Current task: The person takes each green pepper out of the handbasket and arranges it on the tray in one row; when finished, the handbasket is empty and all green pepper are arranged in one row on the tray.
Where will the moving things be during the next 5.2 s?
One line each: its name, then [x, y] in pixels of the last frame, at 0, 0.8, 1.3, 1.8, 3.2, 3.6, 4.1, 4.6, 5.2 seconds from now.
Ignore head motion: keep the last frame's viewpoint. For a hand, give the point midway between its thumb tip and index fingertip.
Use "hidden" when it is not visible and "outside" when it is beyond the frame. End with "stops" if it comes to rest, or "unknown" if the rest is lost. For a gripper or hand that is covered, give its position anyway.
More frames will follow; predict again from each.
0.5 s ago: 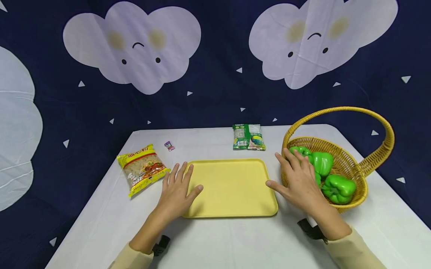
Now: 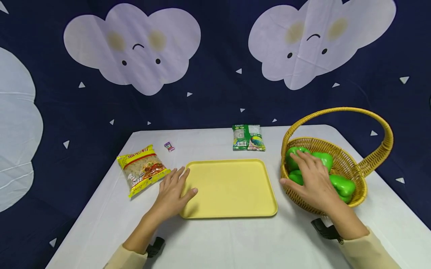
green bell pepper: [297, 178] [297, 178] [297, 178] [297, 178] [305, 182] [304, 182] [304, 179] [304, 175] [290, 171]
left hand: [193, 179] [187, 183] [186, 187] [184, 189] [184, 193] stops
right hand: [287, 167] [304, 171] [308, 175] [311, 179] [311, 181] [311, 181] [312, 176] [312, 169] [298, 165]

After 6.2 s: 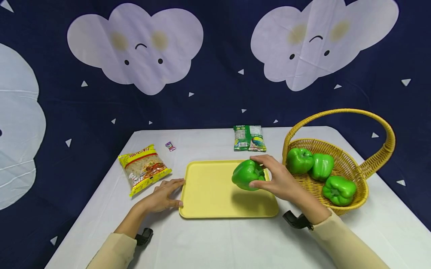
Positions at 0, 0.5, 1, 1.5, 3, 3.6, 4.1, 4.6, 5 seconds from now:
green bell pepper: [248, 175] [234, 179] [224, 181] [213, 183] [196, 185] [193, 184] stops
right hand: [251, 172] [235, 177] [223, 178] [211, 181] [193, 183] [189, 182] [187, 183] [190, 183] [198, 181]

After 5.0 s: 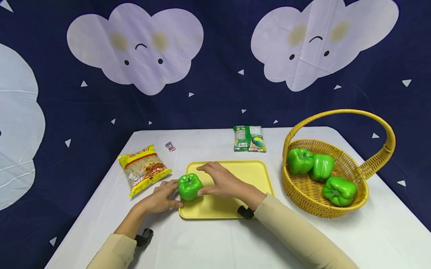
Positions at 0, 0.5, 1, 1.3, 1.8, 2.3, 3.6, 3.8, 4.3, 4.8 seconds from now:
right hand: [198, 182] [221, 176] [250, 173] [268, 173] [297, 174] [317, 179] [333, 190] stops

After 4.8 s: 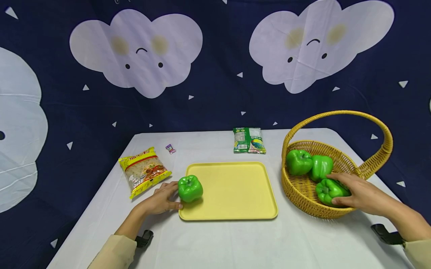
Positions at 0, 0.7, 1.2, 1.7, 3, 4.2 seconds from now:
green bell pepper: [332, 192] [327, 184] [318, 179] [299, 175] [246, 175] [222, 181]
right hand: [330, 189] [327, 181] [321, 178] [302, 174] [249, 173] [224, 178]

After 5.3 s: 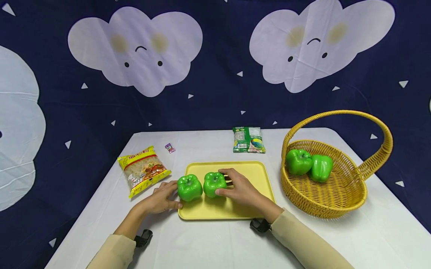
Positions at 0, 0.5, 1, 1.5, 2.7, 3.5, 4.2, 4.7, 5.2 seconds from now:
right hand: [217, 181] [216, 182] [217, 181] [229, 174] [279, 155] [301, 150] [302, 149] [302, 151] [301, 154]

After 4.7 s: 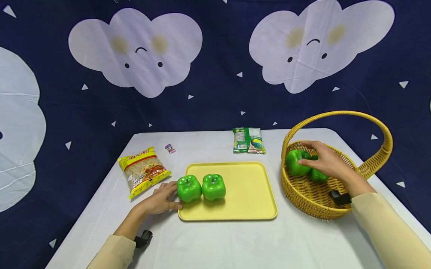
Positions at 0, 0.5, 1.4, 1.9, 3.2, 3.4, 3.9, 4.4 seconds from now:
green bell pepper: [298, 163] [298, 163] [298, 163] [298, 163] [308, 152] [308, 154] [303, 160] [288, 170]
right hand: [302, 152] [301, 155] [301, 158] [301, 157] [313, 149] [314, 151] [310, 158] [295, 169]

